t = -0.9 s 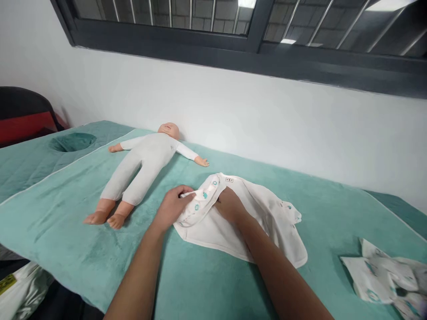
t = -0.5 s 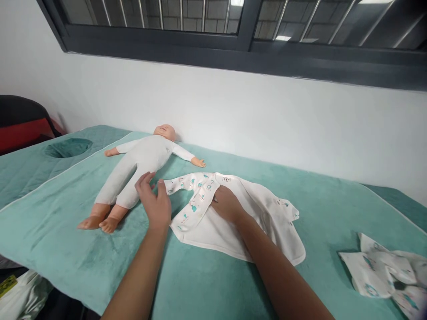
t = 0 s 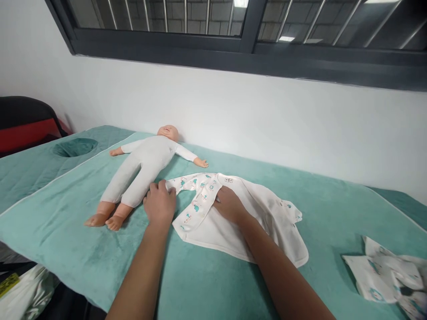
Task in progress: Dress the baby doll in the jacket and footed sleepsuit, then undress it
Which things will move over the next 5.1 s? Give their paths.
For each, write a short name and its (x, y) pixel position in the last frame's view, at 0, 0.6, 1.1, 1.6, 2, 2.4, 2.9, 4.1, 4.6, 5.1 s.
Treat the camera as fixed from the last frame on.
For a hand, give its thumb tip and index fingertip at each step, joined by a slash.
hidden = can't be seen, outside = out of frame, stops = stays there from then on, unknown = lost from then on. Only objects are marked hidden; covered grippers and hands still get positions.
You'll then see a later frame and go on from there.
white printed baby jacket: (240, 218) (239, 218) (235, 217) (235, 214) (234, 214) (234, 214) (233, 214) (228, 216) (227, 213) (227, 212)
left hand: (171, 188)/(167, 183) (186, 192)/(192, 189) (184, 217)/(188, 217) (163, 211)/(163, 206) (157, 219)/(157, 207) (157, 220)/(158, 209) (158, 218)/(161, 210) (174, 231)/(185, 225) (206, 243)/(201, 249) (201, 242)/(199, 249)
right hand: (212, 199)/(209, 195) (213, 191)/(210, 190) (204, 177)/(204, 174) (199, 184)/(196, 178) (198, 188)/(198, 174) (202, 186)/(200, 175) (205, 184)/(199, 184) (221, 197)/(224, 185) (223, 203)/(227, 189) (241, 252)/(233, 223)

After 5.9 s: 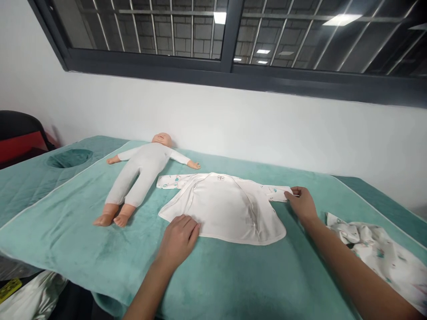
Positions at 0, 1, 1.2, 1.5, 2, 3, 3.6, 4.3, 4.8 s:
baby doll with white cloth body: (148, 162) (148, 162) (148, 162) (146, 161) (149, 157) (231, 196) (229, 199) (227, 199) (225, 203)
white printed baby jacket: (222, 207) (220, 211) (220, 211) (220, 211) (220, 211) (220, 211) (200, 225) (200, 213) (199, 216)
left hand: (198, 225)/(194, 234) (199, 224)/(195, 234) (187, 211)/(186, 219) unknown
right hand: (286, 192)/(290, 189) (234, 201)/(236, 189) (218, 189)/(220, 179) (171, 151)/(177, 149) (156, 139)/(162, 142) (229, 165)/(234, 155) (192, 185)/(194, 182) (199, 177)/(205, 179) (200, 178)/(203, 178)

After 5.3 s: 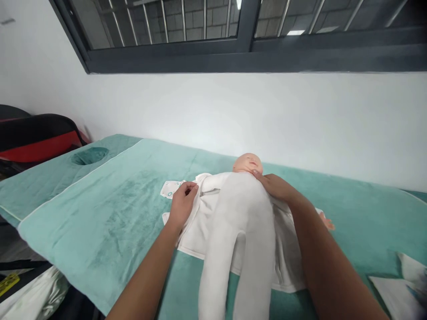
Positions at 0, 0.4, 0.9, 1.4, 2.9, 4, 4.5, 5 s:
baby doll with white cloth body: (243, 208) (231, 211) (244, 217) (243, 215) (239, 215) (227, 206) (223, 197) hidden
white printed baby jacket: (200, 222) (271, 240) (226, 213) (218, 209) (223, 212) (274, 242) (279, 239) (287, 233)
left hand: (197, 186)/(198, 187) (208, 176)/(213, 174) (215, 203)/(225, 199) (173, 190)/(175, 179) (219, 241)/(225, 221) (267, 193)/(274, 189) (264, 193)/(264, 190) unknown
right hand: (256, 171)/(259, 188) (237, 173)/(234, 180) (237, 174)/(233, 179) (238, 174)/(237, 183) (283, 202)/(286, 210) (277, 206)/(283, 209) unknown

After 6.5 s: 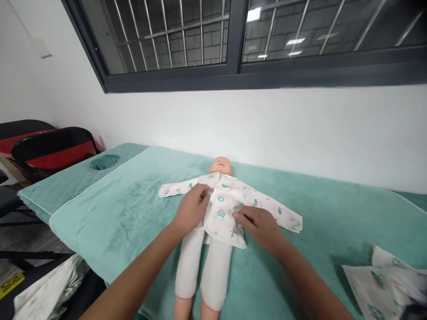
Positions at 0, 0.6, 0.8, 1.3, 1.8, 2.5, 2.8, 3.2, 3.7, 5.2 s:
baby doll with white cloth body: (215, 212) (215, 212) (215, 212) (215, 212) (215, 212) (215, 212) (215, 212) (215, 212) (218, 196) (215, 204)
white printed baby jacket: (222, 206) (208, 207) (202, 205) (195, 203) (191, 205) (194, 202) (196, 201) (209, 202) (216, 189) (217, 188)
white printed footed sleepsuit pants: (390, 284) (390, 284) (390, 284) (390, 284) (390, 284) (390, 284) (390, 284) (390, 284) (390, 284) (426, 315)
left hand: (205, 197)/(211, 193) (191, 233)/(199, 231) (184, 236)/(190, 236) (178, 228)/(185, 226) (181, 230)/(186, 228) (185, 231)/(188, 234) (186, 232)/(189, 235) (184, 199)/(188, 197) (203, 186)/(203, 180) (195, 206)/(198, 199)
right hand: (234, 213)/(245, 227) (239, 203)/(247, 219) (240, 201)/(242, 208) (217, 176)/(223, 182) (209, 175)/(212, 175) (215, 171)/(214, 170) (217, 173)/(218, 169) (240, 181)/(240, 187) (239, 190)/(237, 194) outside/(399, 315)

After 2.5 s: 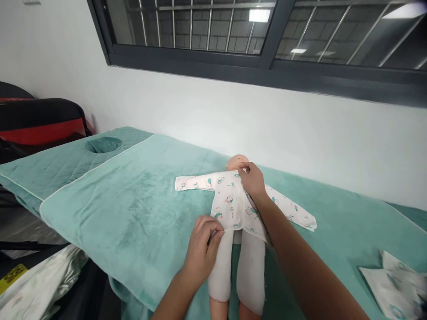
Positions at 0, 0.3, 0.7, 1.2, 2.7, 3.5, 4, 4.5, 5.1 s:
baby doll with white cloth body: (239, 212) (239, 212) (239, 212) (243, 195) stops
white printed baby jacket: (235, 201) (235, 201) (237, 201) (242, 189) (242, 181) stops
white printed footed sleepsuit pants: (399, 284) (399, 284) (399, 284) (399, 284) outside (308, 223) hidden outside outside
left hand: (219, 231)/(223, 234) (221, 231)/(223, 235) (212, 195)/(212, 194) (230, 183)/(226, 177) (226, 204)/(227, 197) (264, 201)/(270, 195) unknown
right hand: (240, 169)/(238, 167) (242, 171)/(242, 167) (271, 182)/(267, 187) (268, 191)/(261, 194) outside/(415, 315) (329, 170)/(323, 140) unknown

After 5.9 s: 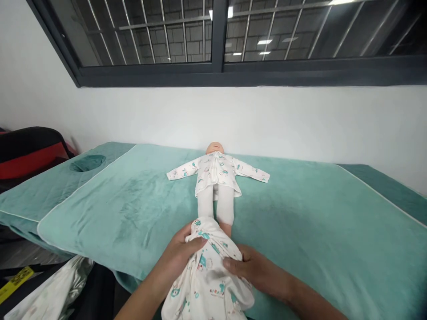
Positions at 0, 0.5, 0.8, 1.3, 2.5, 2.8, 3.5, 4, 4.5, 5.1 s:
white printed footed sleepsuit pants: (208, 271) (224, 269) (230, 265) (220, 246) (242, 233) (248, 239) (250, 235) (234, 218) (235, 216) (228, 215)
left hand: (209, 234)/(209, 223) (222, 238)/(228, 239) (227, 237)/(229, 237) (221, 207)/(224, 206) (246, 215)/(245, 213) (249, 227)/(249, 230) (245, 227)/(247, 214) (226, 189)/(224, 189) (237, 193)/(236, 188) (226, 184)/(223, 183)
right hand: (226, 262)/(216, 267) (252, 253)/(250, 258) (247, 238)/(240, 231) (239, 213)/(233, 203) (240, 193)/(236, 189) unknown

